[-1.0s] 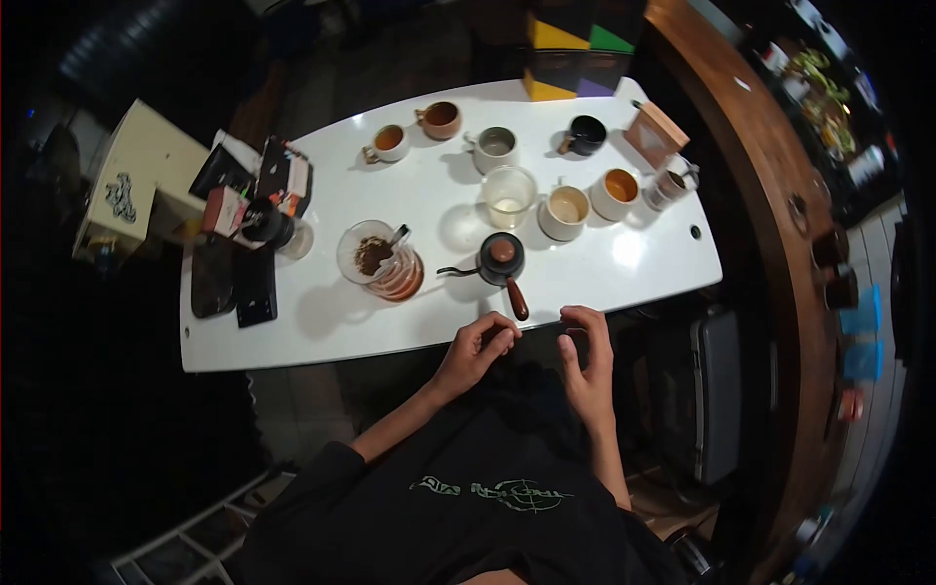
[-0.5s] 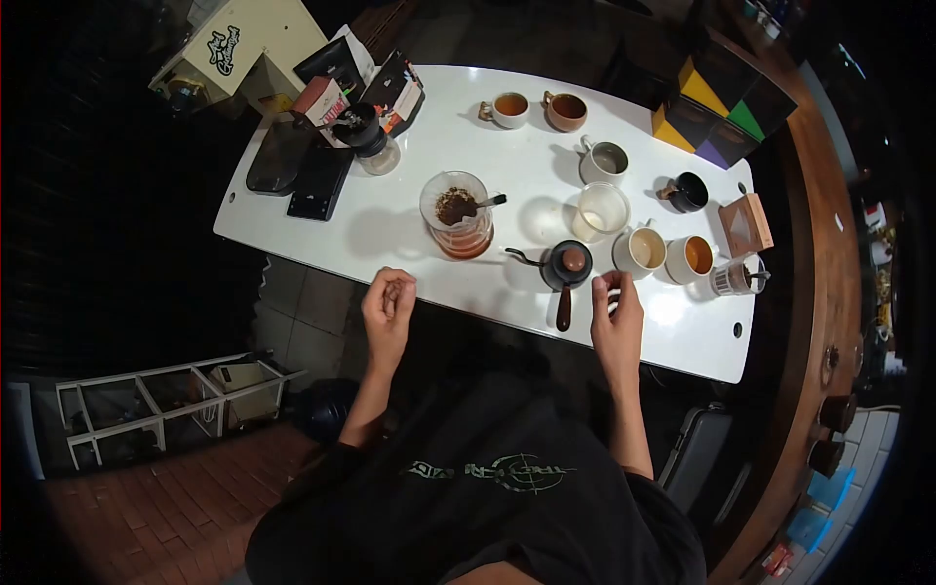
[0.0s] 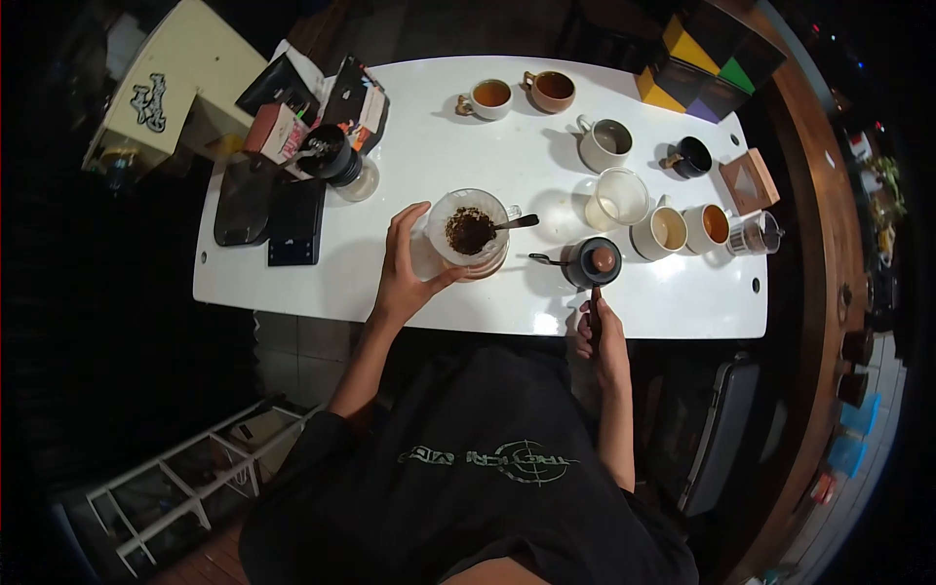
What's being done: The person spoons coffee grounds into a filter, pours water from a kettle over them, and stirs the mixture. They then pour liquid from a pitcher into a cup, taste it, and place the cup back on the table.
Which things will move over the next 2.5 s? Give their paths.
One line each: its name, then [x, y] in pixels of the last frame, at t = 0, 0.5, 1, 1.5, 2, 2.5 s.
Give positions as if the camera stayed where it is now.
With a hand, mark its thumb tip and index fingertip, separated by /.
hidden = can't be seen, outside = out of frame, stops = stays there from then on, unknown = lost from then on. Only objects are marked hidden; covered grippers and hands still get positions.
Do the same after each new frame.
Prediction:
black gooseneck kettle with wooden handle: [594, 263] [631, 263] [592, 160] [526, 137] [635, 157] [647, 302]
left hand: [470, 274]/[426, 207] [463, 276]/[438, 212] [457, 275]/[439, 221] [451, 281]/[433, 229] [425, 376]/[421, 326] [619, 346]/[624, 350]
right hand: [603, 299]/[585, 315] [641, 309]/[624, 330] [617, 219]/[606, 234] [552, 203]/[564, 201] [671, 214]/[637, 220] [643, 340]/[615, 347]

